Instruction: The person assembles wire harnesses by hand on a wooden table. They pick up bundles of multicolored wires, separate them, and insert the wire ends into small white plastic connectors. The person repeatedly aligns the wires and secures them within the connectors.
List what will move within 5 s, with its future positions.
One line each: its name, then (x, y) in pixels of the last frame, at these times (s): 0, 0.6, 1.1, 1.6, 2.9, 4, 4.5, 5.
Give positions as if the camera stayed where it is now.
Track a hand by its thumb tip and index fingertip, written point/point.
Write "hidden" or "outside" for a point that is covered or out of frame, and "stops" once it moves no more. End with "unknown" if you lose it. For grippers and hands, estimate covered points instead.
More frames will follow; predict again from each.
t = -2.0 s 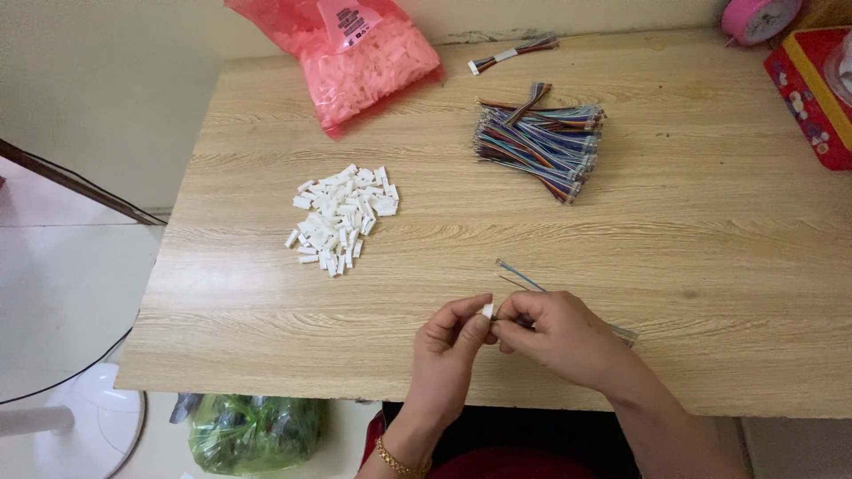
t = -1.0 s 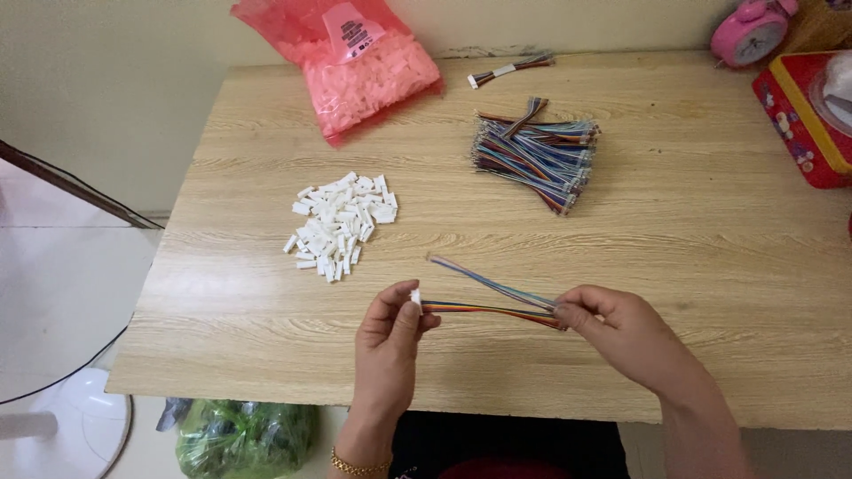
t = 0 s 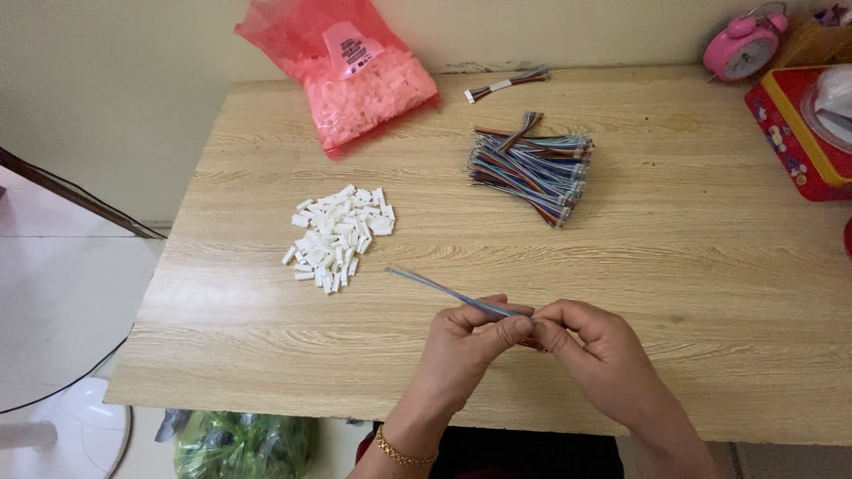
multicolored wire harness with white connector: (490, 309) (487, 306) (497, 307) (496, 307) (487, 308) (512, 328) (501, 357) (500, 352)
left hand: (525, 324)/(531, 324) (523, 325)/(527, 328) (518, 324)/(527, 320) (512, 323)/(520, 323) (518, 316)/(527, 311) (432, 287)/(439, 286) (482, 301)/(489, 303) (487, 311)/(493, 300)
right hand: (537, 327)/(528, 329) (538, 324)/(532, 326) (544, 321)/(535, 324) (538, 322)/(535, 324) (539, 327)/(533, 328) (575, 336)/(570, 342) (504, 309)/(501, 292) (508, 323)/(498, 311)

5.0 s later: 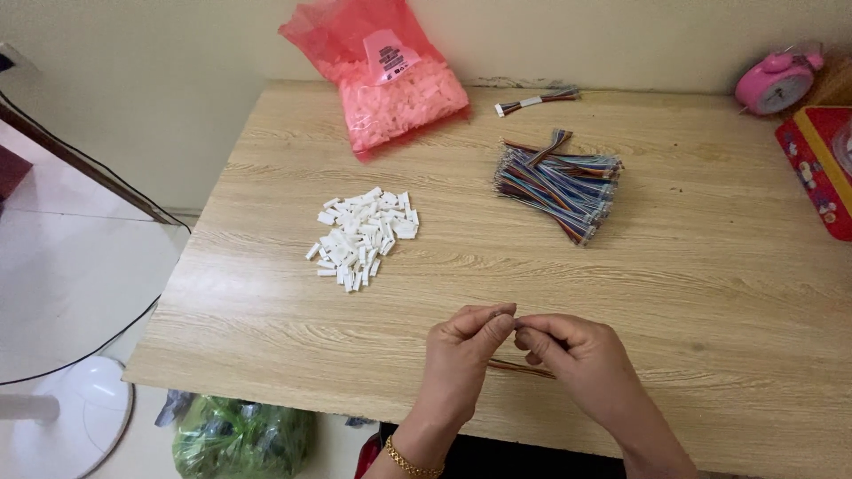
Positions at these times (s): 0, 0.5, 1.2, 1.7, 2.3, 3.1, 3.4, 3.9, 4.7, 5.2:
multicolored wire harness with white connector: (519, 365) (527, 387) (528, 381) (530, 385) (531, 384) (543, 375) (539, 376) (504, 359) stops
left hand: (509, 322)/(515, 312) (503, 322)/(518, 327) (495, 316)/(508, 319) (490, 320)/(502, 309) (490, 338)/(497, 307) (496, 359)/(487, 344) (486, 342)/(491, 346) (473, 335)/(489, 340) stops
right hand: (528, 336)/(518, 323) (530, 342)/(524, 350) (526, 332)/(521, 339) (523, 328)/(519, 335) (526, 330)/(520, 336) (542, 324)/(536, 331) (540, 329)/(534, 336) (514, 353)/(519, 358) stops

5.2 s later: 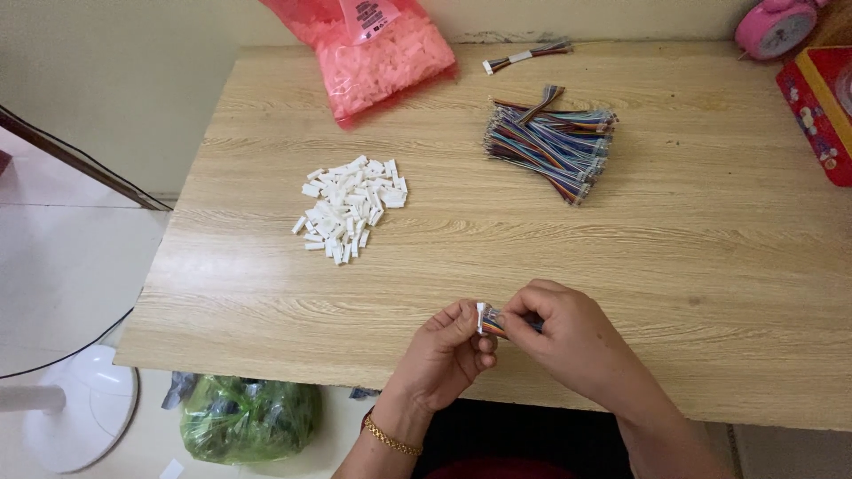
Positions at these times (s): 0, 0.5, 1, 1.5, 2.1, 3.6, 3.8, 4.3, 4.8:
multicolored wire harness with white connector: (495, 323) (498, 321) (497, 323) (501, 322) (503, 322) (514, 330) (513, 328) (504, 326) (493, 313)
left hand: (469, 306)/(482, 313) (478, 314)/(489, 313) (475, 309)/(490, 314) (485, 313)/(497, 314) (490, 315)/(500, 314) (499, 320)/(506, 323) (495, 317)/(503, 319) (490, 318)/(495, 324) (472, 309)/(481, 313)
right hand: (505, 319)/(512, 323) (508, 321)/(517, 324) (508, 321)/(517, 325) (508, 323)/(518, 324) (511, 326)/(522, 325) (517, 323)/(525, 325) (513, 322)/(520, 321) (501, 318)/(506, 316) (487, 310)/(494, 307)

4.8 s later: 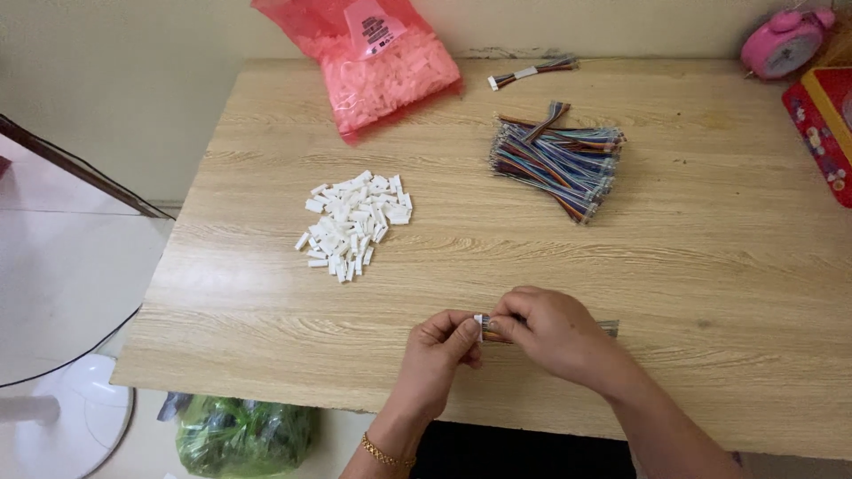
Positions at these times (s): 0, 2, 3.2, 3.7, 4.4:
multicolored wire harness with white connector: (498, 330) (522, 335) stops
multicolored wire bundle: (546, 122) (568, 98) (475, 284) (486, 288) (491, 280)
left hand: (475, 325)/(485, 329) (478, 325)/(473, 309) (506, 295)/(522, 296) (405, 248)/(421, 242) (528, 301)/(536, 310)
right hand: (491, 327)/(498, 323) (604, 122)/(596, 107) (542, 316)/(538, 323) (551, 309)/(545, 318) (547, 312)/(542, 313)

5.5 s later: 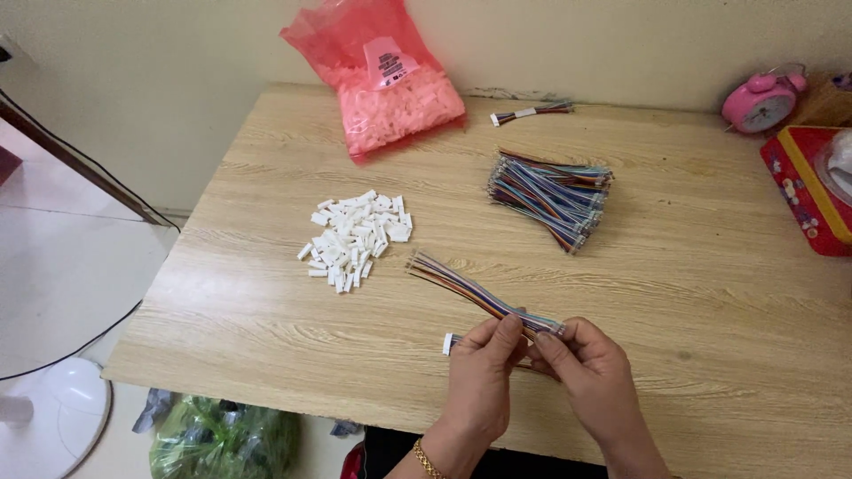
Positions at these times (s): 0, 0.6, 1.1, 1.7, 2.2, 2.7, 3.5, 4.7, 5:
multicolored wire bundle: (486, 301) (533, 320) (523, 317) (530, 315) (539, 307) (539, 309) (553, 310) stops
left hand: (512, 321)/(523, 328) (455, 297)/(463, 297) (487, 306)/(487, 317) (495, 317)/(501, 319) (486, 322)/(496, 319) (492, 324)/(499, 315) (481, 322)/(501, 329) (394, 262)/(385, 247) (394, 274)/(392, 267)
right hand: (548, 338)/(545, 345) (593, 345)/(590, 352) (535, 329)/(535, 307) (513, 332)/(509, 333) (511, 335)/(512, 342) (506, 332)/(503, 331) (507, 338)/(506, 346) (506, 330)/(507, 334) (507, 326)/(506, 328)

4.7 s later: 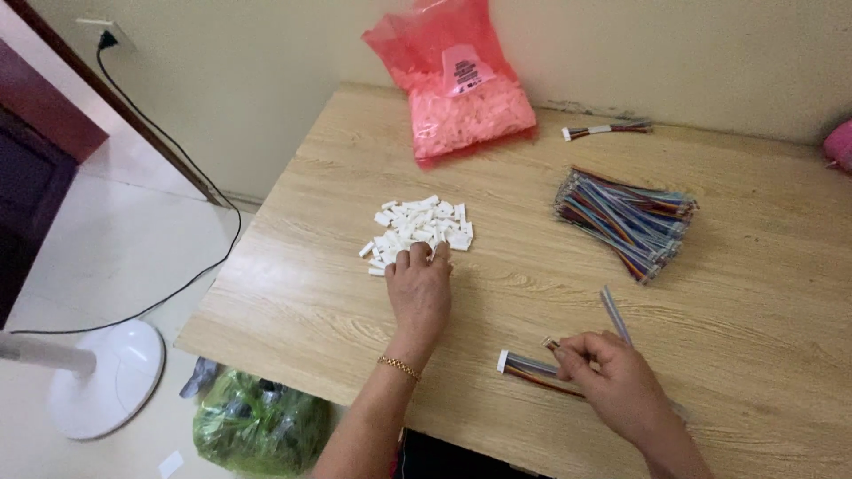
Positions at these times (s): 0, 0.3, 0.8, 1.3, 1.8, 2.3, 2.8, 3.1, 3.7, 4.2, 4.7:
multicolored wire bundle: (612, 335) (616, 334) (614, 335) (625, 347) (658, 358) (665, 362) (671, 365) (672, 365) (673, 362) (673, 363) (684, 363)
small white plastic connector: hidden hidden hidden (525, 330) (552, 359) (555, 366) (552, 367) (556, 367) (562, 368) stops
left hand: (453, 269)/(445, 252) (449, 280)/(448, 273) (447, 285)/(449, 270) (524, 341)/(530, 321) (542, 356)/(558, 340) (545, 363)/(561, 347) (547, 370)/(559, 350) (550, 371)/(562, 350) (560, 372)/(569, 351) stops
right hand: (563, 353)/(563, 357) (564, 348)/(562, 351) (561, 351)/(561, 358) (569, 368)/(567, 375) (581, 385)/(593, 390) (582, 392)/(598, 395) (584, 392)/(599, 400) (585, 394)/(601, 403) (594, 391)/(606, 400) (590, 385)/(602, 398) (593, 387)/(608, 392)

